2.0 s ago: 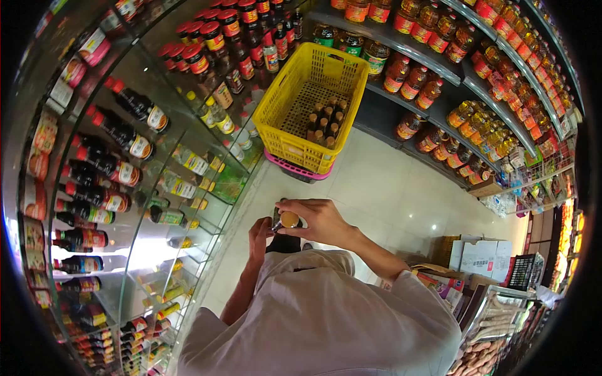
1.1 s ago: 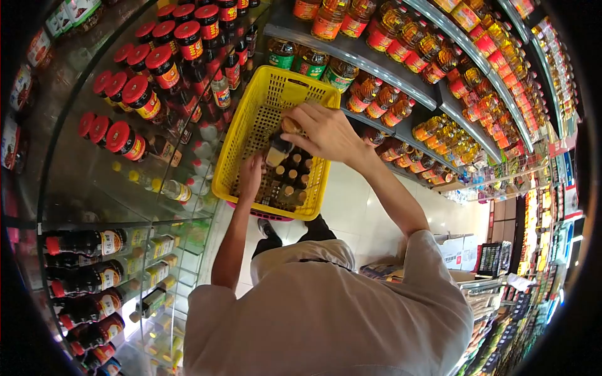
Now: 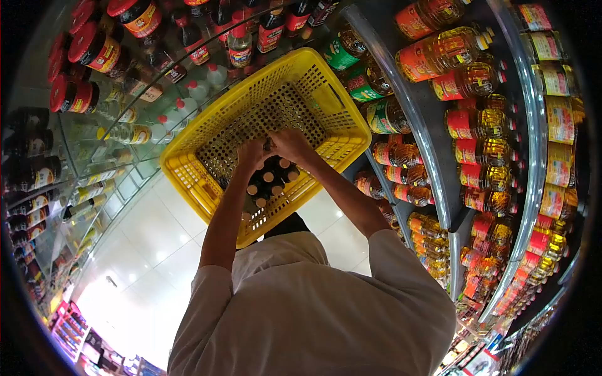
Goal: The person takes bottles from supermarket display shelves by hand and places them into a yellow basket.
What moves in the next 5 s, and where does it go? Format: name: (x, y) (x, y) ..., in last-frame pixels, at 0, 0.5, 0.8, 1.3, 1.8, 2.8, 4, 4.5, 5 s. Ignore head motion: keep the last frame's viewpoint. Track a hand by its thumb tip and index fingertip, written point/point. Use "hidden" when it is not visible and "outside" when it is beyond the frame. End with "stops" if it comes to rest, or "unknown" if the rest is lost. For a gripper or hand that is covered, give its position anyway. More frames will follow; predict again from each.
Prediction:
dark sauce bottle with gold cap: (272, 146) (272, 151) stops
left hand: (278, 152)/(263, 147) (277, 160)/(263, 154) (275, 162)/(267, 148) (256, 159)/(259, 153) (253, 158)/(253, 160) (184, 261)/(190, 264) (196, 292)/(198, 290) (155, 270)/(159, 268) (76, 224)/(79, 217)
right hand: (274, 148)/(276, 140) (274, 155)/(276, 146) (274, 157)/(276, 148) (276, 160)/(275, 152) (278, 159)/(276, 152) (210, 225)/(224, 222) (209, 224)/(218, 225) (184, 237)/(190, 237) (66, 230)/(58, 215)

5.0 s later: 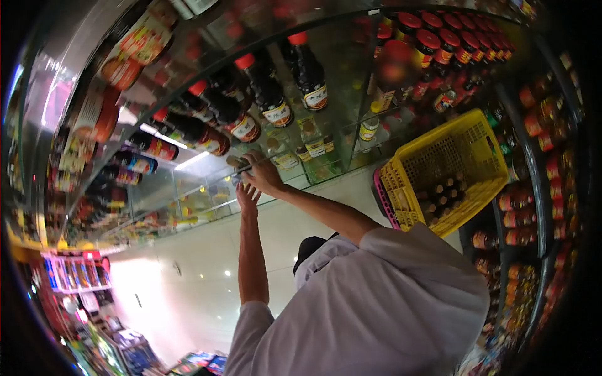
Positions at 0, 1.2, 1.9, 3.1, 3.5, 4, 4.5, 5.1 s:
dark sauce bottle with gold cap: (242, 168) (286, 242) (407, 303) (519, 205) (514, 179) (495, 180) (488, 186) (485, 188)
left hand: (238, 183)/(239, 180) (288, 239)/(294, 245) (414, 289)/(412, 293) (477, 201)/(478, 195) (488, 183)/(489, 177) (471, 192)/(469, 187) (469, 198)/(468, 195) (469, 197)/(466, 196)
right hand: (244, 174)/(245, 154) (268, 241)/(274, 239) (421, 339)/(433, 334) (512, 200)/(519, 195) (506, 177)/(510, 173) (485, 183)/(485, 180) (475, 192)/(476, 187) (471, 198)/(468, 187)

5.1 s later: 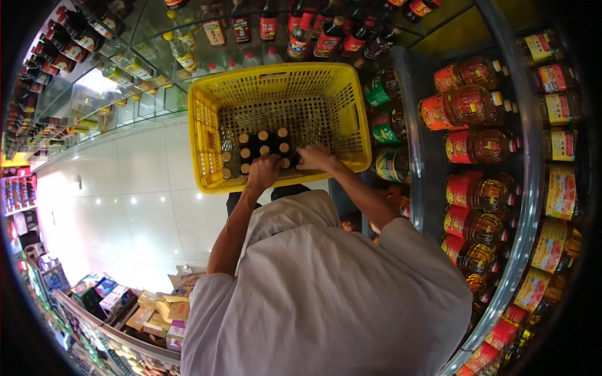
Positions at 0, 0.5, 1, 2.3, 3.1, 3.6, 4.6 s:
dark sauce bottle with gold cap: (302, 158) (305, 154) (298, 163) (298, 163) (298, 163) (287, 154) (237, 94)
left hand: (279, 162)/(278, 159) (275, 162)/(277, 156) (202, 166)/(189, 154) (205, 182)/(196, 174) (203, 166)/(194, 159) (203, 162)/(196, 155) (200, 154)/(197, 152)
right hand: (298, 169)/(301, 154) (301, 163)/(304, 142) (307, 165)/(313, 148) (324, 192)/(318, 185) (308, 176)/(312, 160) (303, 163)/(306, 154) (253, 101)/(255, 92)

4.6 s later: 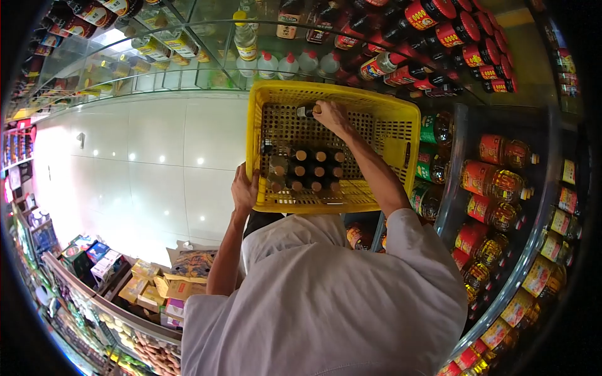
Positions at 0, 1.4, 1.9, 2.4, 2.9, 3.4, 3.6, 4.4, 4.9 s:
dark sauce bottle with gold cap: hidden (137, 31) (137, 31) (137, 31) (133, 36) (116, 99) (116, 142) (170, 251) (269, 281)
left hand: (256, 170)/(250, 164) (230, 184)/(218, 166) (151, 212)/(152, 209) (116, 97)/(127, 92) (118, 42)/(128, 37) (116, 99)/(124, 95) (118, 136)/(125, 138) (187, 237)/(195, 230) (241, 216)/(252, 220)
right hand: (315, 115)/(318, 105) (262, 193)/(262, 179) (213, 169)/(218, 157) (105, 69)/(106, 46) (109, 30)/(120, 18) (89, 107)/(91, 97) (89, 148)/(88, 138) (149, 287)/(152, 281) (274, 283)/(292, 285)

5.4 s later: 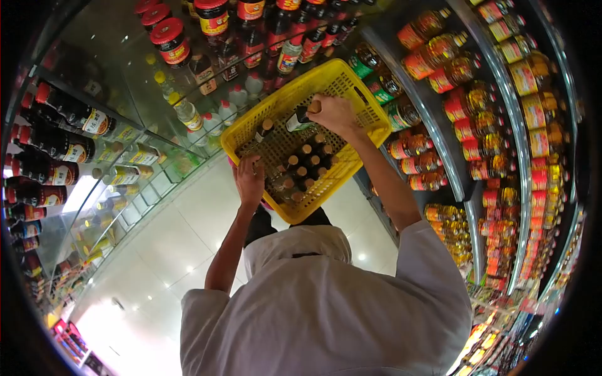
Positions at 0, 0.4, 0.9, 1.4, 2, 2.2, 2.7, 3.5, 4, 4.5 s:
dark sauce bottle with gold cap: (303, 117) (286, 120) (277, 118) stops
left hand: (259, 166)/(258, 161) (260, 166)/(262, 161) (259, 167)/(260, 161) (251, 167)/(236, 165) (256, 171)/(241, 170) (255, 169)/(240, 168) (251, 167)/(237, 165) (272, 206)/(251, 203) (228, 311)/(224, 306) (183, 275)/(182, 269)
right hand: (309, 114)/(315, 103) (289, 118)/(289, 106) (278, 120)/(276, 107) (331, 134)/(333, 130) (349, 151)/(355, 152) (349, 148)/(354, 150) (348, 142)/(351, 143) (316, 174)/(312, 165) (253, 227)/(244, 219) (151, 257)/(141, 256)

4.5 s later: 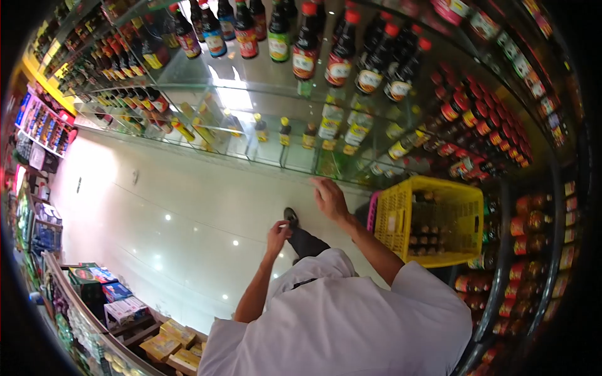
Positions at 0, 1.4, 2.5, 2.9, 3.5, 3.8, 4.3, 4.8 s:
dark sauce bottle with gold cap: (305, 86) (309, 75) (329, 269) (389, 274) (493, 227) (473, 206) (444, 200) (441, 200)
left hand: (286, 228)/(288, 223) (234, 140)/(240, 145) (314, 237)/(309, 247) (366, 243)/(360, 247) (440, 224)/(438, 229) (422, 216)/(425, 206) (412, 221)/(417, 212) (414, 219)/(418, 213)
right hand: (319, 190)/(315, 179) (302, 75)/(308, 70) (335, 293)/(356, 291) (413, 292)/(429, 289) (497, 226)/(505, 223) (476, 205)/(480, 201) (445, 197)/(449, 194) (441, 199)/(445, 196)

